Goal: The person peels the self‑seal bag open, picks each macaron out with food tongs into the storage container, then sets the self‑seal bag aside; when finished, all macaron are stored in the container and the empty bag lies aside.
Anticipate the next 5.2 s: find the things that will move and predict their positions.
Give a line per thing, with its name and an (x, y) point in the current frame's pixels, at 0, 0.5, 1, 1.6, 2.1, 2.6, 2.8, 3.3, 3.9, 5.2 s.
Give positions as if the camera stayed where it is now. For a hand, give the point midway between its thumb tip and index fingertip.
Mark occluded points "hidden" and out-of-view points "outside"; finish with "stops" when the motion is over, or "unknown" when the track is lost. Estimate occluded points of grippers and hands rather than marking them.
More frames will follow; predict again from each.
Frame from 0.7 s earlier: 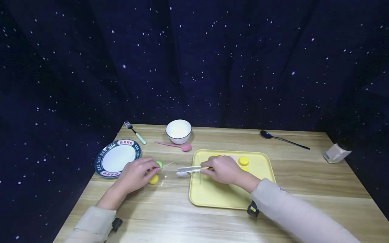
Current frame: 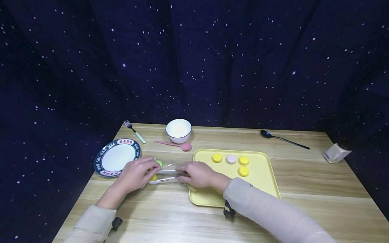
white food tongs: (169, 175) (173, 175) (186, 174) (196, 169) (231, 168) (248, 170) (249, 168) (252, 167) (215, 168) (173, 167)
yellow macaron: (153, 178) (157, 176) (172, 175) (180, 171) (213, 169) (231, 171) stops
right hand: (173, 173) (178, 172) (191, 171) (201, 167) (234, 167) (249, 168) (250, 167) (252, 166) (219, 167) (177, 166)

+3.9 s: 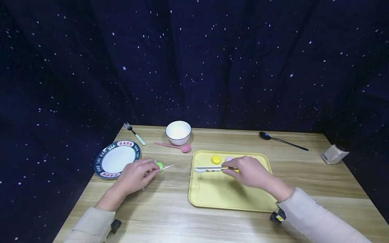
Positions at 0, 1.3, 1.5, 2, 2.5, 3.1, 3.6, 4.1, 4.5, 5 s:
white food tongs: (214, 169) (172, 168) (171, 168) (178, 173) (179, 173) (197, 175) (197, 173) (226, 167) (234, 170) (235, 170)
green macaron: (159, 165) (159, 165) (157, 166) (162, 172) (164, 173) (181, 175) (182, 173) (210, 165) (218, 168) (218, 169)
right hand: (218, 168) (176, 168) (176, 169) (183, 174) (185, 174) (202, 175) (202, 172) (229, 166) (235, 169) (236, 168)

